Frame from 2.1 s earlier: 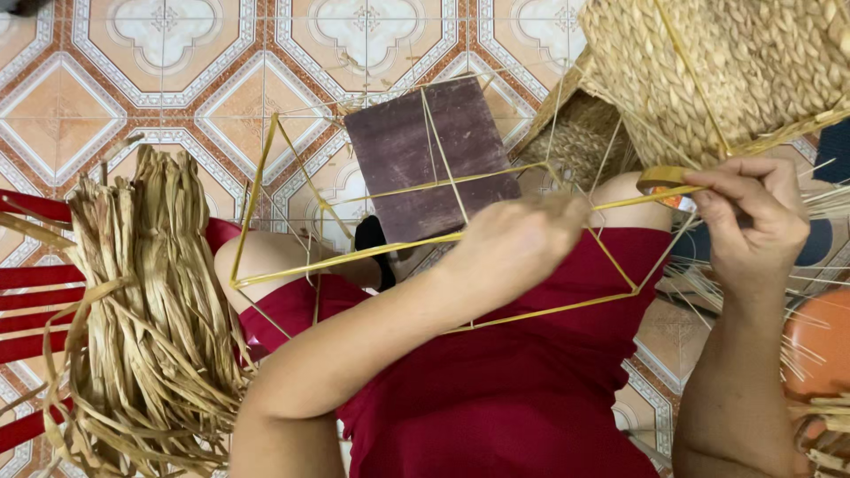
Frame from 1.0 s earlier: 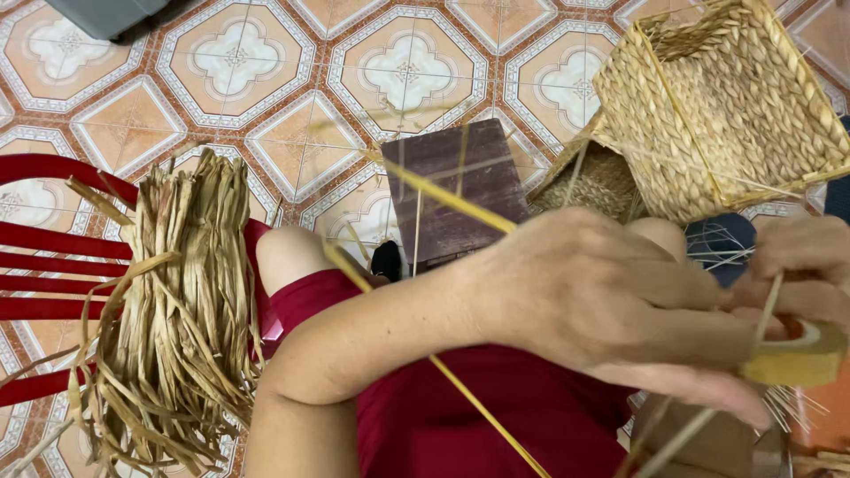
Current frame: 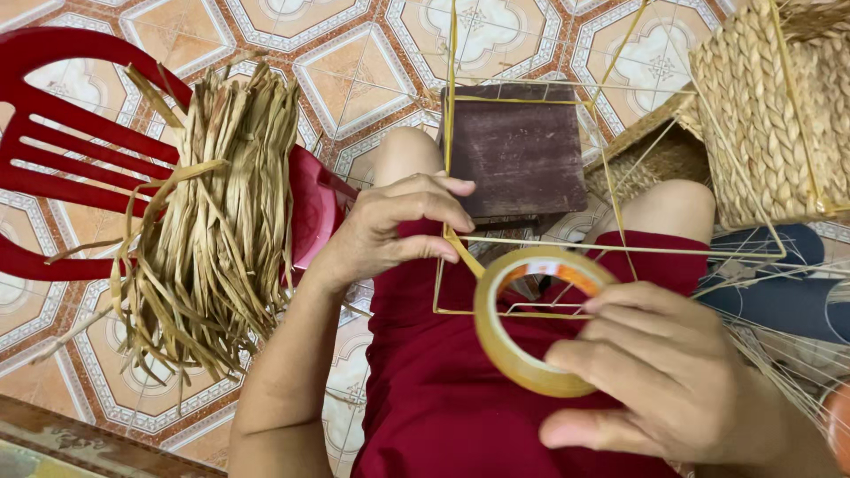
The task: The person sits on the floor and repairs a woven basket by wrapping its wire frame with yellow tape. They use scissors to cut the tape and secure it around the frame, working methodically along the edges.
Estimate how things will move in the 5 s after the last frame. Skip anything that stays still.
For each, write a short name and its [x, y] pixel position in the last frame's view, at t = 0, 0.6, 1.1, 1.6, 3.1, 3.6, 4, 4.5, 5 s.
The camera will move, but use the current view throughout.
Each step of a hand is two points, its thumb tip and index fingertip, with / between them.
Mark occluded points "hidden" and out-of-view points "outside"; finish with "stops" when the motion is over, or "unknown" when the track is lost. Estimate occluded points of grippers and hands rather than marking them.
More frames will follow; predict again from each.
wire basket frame: [584, 166] [601, 172] [592, 172] [594, 179] [562, 202] [593, 164] [545, 155] [576, 147] [579, 160]
roll of yellow tape: [551, 321] outside [842, 277] [781, 257] [672, 294] [494, 173] [444, 194] [811, 316] [814, 283]
left hand: [456, 259]/[461, 229] [449, 245]/[442, 240] [432, 236]/[425, 234] [469, 235]/[475, 220] [689, 363]/[613, 328] [424, 142]/[431, 137] [392, 167]/[398, 147] [400, 150]/[400, 141] [380, 141]/[379, 143]
right hand: [551, 435]/[569, 355] [822, 379]/outside [808, 283]/[846, 279] [772, 253]/[788, 254] [752, 357]/[705, 293] [470, 207]/[509, 185] [431, 245]/[454, 209] [775, 356]/[778, 330] [789, 281]/[817, 287]

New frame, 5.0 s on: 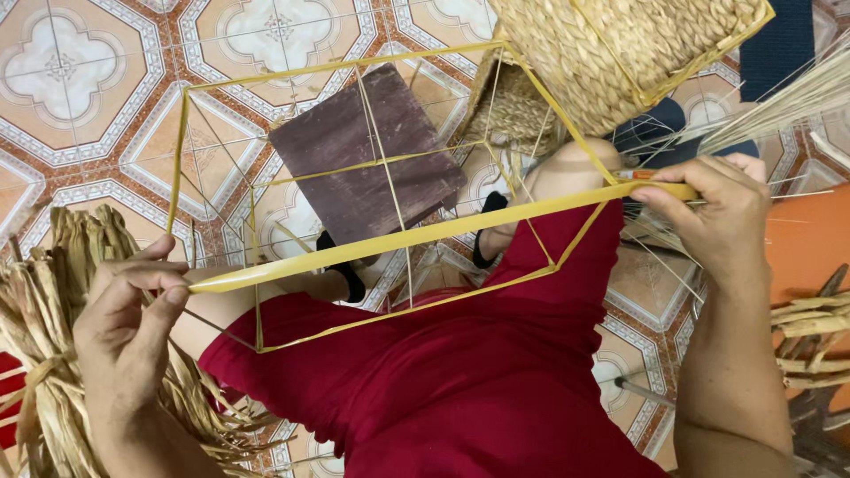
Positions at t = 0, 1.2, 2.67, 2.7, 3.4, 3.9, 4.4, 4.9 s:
wire basket frame: [392, 193] [385, 184] [391, 199] [389, 197] [354, 217] [399, 194] [370, 204] [367, 179]
roll of yellow tape: [653, 185] [603, 183] hidden hidden [605, 186] [639, 189] [645, 157] [646, 144]
large black scissors: hidden hidden hidden hidden outside [833, 398] [791, 393] [664, 369]
left hand: [182, 288]/[183, 289] [406, 236]/[375, 239] [602, 173]/[598, 174] [601, 171]/[596, 175] [586, 185]/[577, 170] [606, 198]/[611, 190] [595, 178]/[612, 164] [597, 166]/[613, 148]
right hand: [634, 193]/[658, 186] [591, 194]/[597, 187] [616, 165]/[602, 136] [615, 163]/[600, 133] [603, 197]/[606, 172] outside [766, 386]/[796, 390] [651, 377]/[652, 363]

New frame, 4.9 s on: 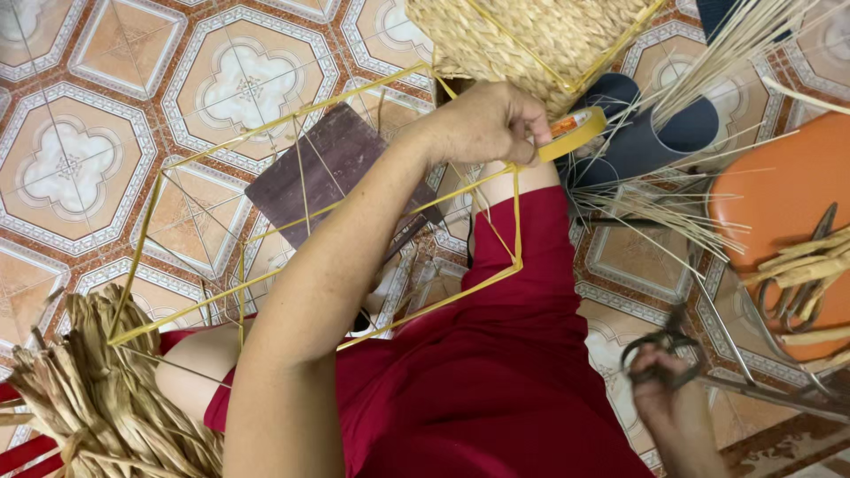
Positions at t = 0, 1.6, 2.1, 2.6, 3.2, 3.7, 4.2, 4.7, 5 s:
wire basket frame: [325, 219] [319, 226] [328, 221] [264, 146] [335, 106] [384, 138] [354, 172] [336, 247] [334, 275]
roll of yellow tape: [570, 134] [612, 15] hidden hidden hidden hidden [105, 155] [211, 382] [260, 388]
large black scissors: [668, 345] [561, 192] [499, 109] [302, 155] [446, 275] [518, 256] [554, 207] [404, 198] [283, 359]
left hand: [529, 164]/[542, 144] [542, 83]/[555, 70] unknown
right hand: [658, 355]/[659, 340] [545, 220]/[553, 189] [496, 130]/[508, 107] [397, 37]/outside [484, 201]/[463, 208] [551, 212]/[522, 210] [595, 124]/[564, 136] outside [372, 63]/[377, 44]

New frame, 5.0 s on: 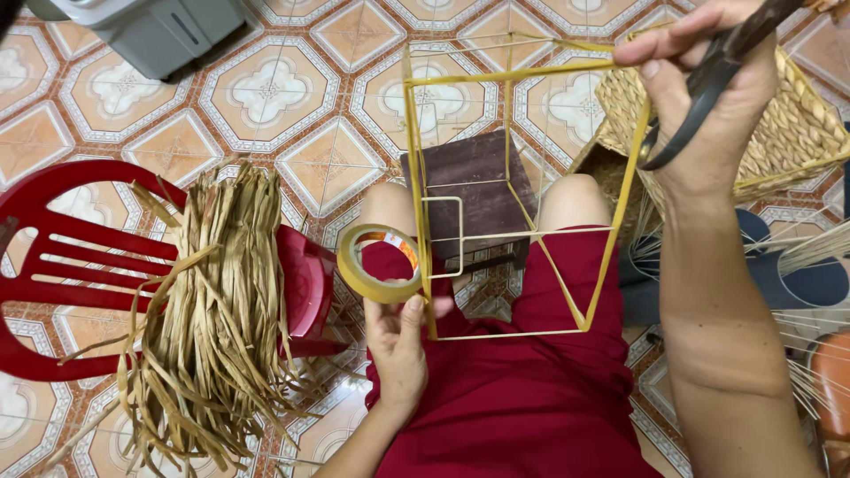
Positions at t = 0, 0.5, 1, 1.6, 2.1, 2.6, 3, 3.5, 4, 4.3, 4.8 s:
wire basket frame: [518, 193] [534, 174] [536, 168] [540, 166] [524, 164] [518, 164] [518, 156] [519, 152] [504, 158] stops
roll of yellow tape: [381, 262] [462, 278] [563, 254] [594, 242] [686, 229] [653, 218] [659, 229] [682, 234] [698, 226] [709, 220] [732, 236]
large black scissors: [717, 73] [705, 269] [688, 263] [728, 223] [793, 235] [748, 225] [753, 229] [762, 232] [795, 288] [640, 328] [647, 316]
left hand: [414, 297]/[403, 279] [442, 350]/[443, 324] [451, 234]/[462, 201] [473, 221]/[463, 210] [470, 222]/[461, 209] [494, 223]/[509, 195] [584, 240]/[600, 196] [637, 219]/[636, 197] [657, 216]/[665, 196] [668, 214]/[680, 197] [702, 215]/[698, 211]
right hand: [653, 56]/[682, 37] [631, 281]/[643, 209] [637, 287]/[623, 227] [692, 254]/[662, 197] [714, 251]/[731, 201] [684, 239]/[698, 198] [680, 240]/[699, 202] [687, 241]/[712, 204] [686, 291]/[735, 260] [607, 351]/[607, 317] [613, 313]/[608, 299]

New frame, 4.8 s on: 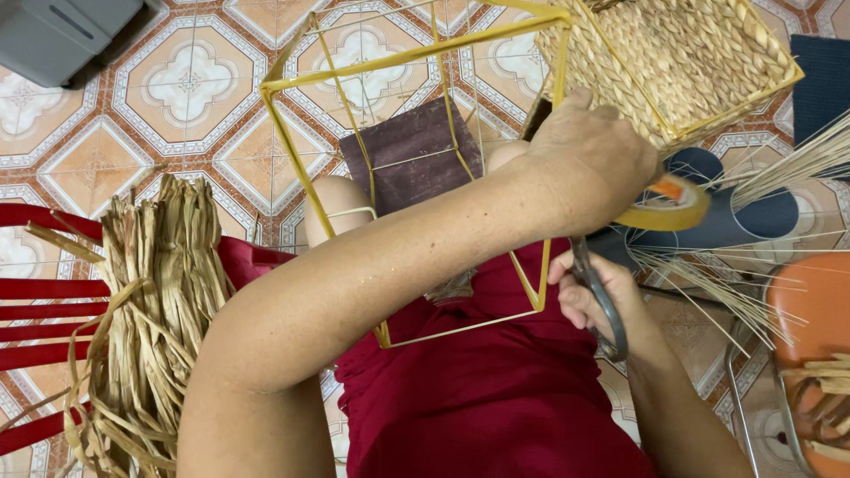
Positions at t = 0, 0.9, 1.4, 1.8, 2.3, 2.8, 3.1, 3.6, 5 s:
wire basket frame: [414, 159] [429, 162] [407, 100] [386, 101] [381, 101] [412, 94] [418, 98] [427, 85] [417, 60]
roll of yellow tape: [660, 202] [139, 123] [258, 182] [410, 257] [480, 246] [481, 232] [653, 205] [652, 154] [642, 159]
large black scissors: [594, 289] [600, 222] [586, 40] [673, 171] [594, 225] [598, 207] [735, 186] [773, 146] [749, 134]
left hand: [628, 184]/[625, 179] [209, 224]/[184, 203] [301, 266]/[278, 242] [337, 328]/[339, 293] [317, 252]/[295, 235] [351, 234]/[346, 207] [351, 228]/[338, 203] [351, 225]/[324, 209] [584, 163]/[599, 137]
right hand: [560, 292]/[555, 277] [545, 217]/[547, 190] [544, 16]/[533, 12] [665, 133]/[637, 79] [562, 255]/[537, 197] [554, 232]/[534, 177] [697, 204]/[671, 165] [692, 159]/[716, 113] [668, 165]/[687, 129]

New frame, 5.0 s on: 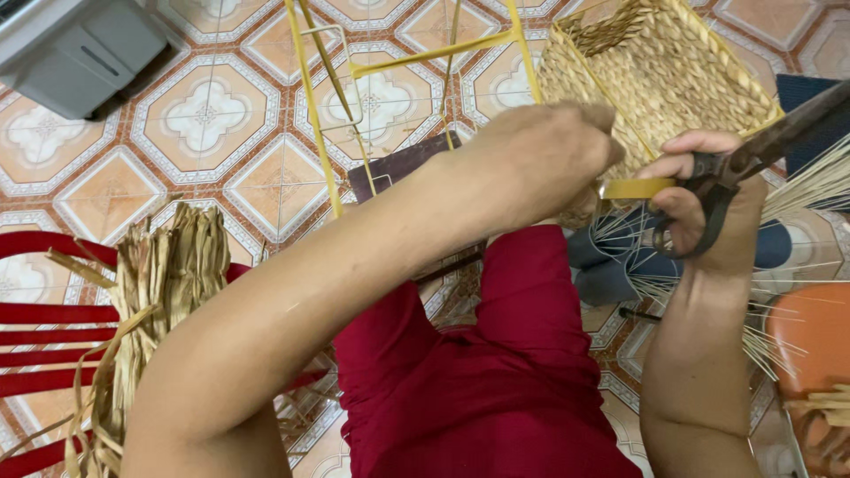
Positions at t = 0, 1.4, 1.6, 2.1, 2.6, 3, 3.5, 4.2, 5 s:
wire basket frame: [425, 100] [430, 121] [437, 123] [445, 130] [440, 146] [439, 176] [406, 170] [406, 170] [415, 164]
roll of yellow tape: [637, 189] hidden [370, 26] [295, 206] [330, 147] [287, 105] [264, 175] [456, 295] [537, 257]
large black scissors: [737, 166] [691, 228] [637, 197] [541, 224] [571, 115] [539, 80] [553, 108] [524, 265] [599, 247]
left hand: [581, 193]/[595, 169] outside/[453, 5] [367, 80]/[350, 69] [329, 226]/[318, 213] [367, 168]/[360, 154] [314, 101]/[311, 94] [296, 199]/[295, 190] [380, 302]/[364, 287] [391, 278]/[380, 272]
right hand: [662, 195]/[679, 160] [606, 203]/[636, 193] [571, 175]/[603, 175] [511, 206]/[524, 185] [525, 126]/[539, 108] [504, 53]/[513, 33] [519, 79]/[532, 71] [495, 301]/[478, 264] [571, 271]/[544, 223]

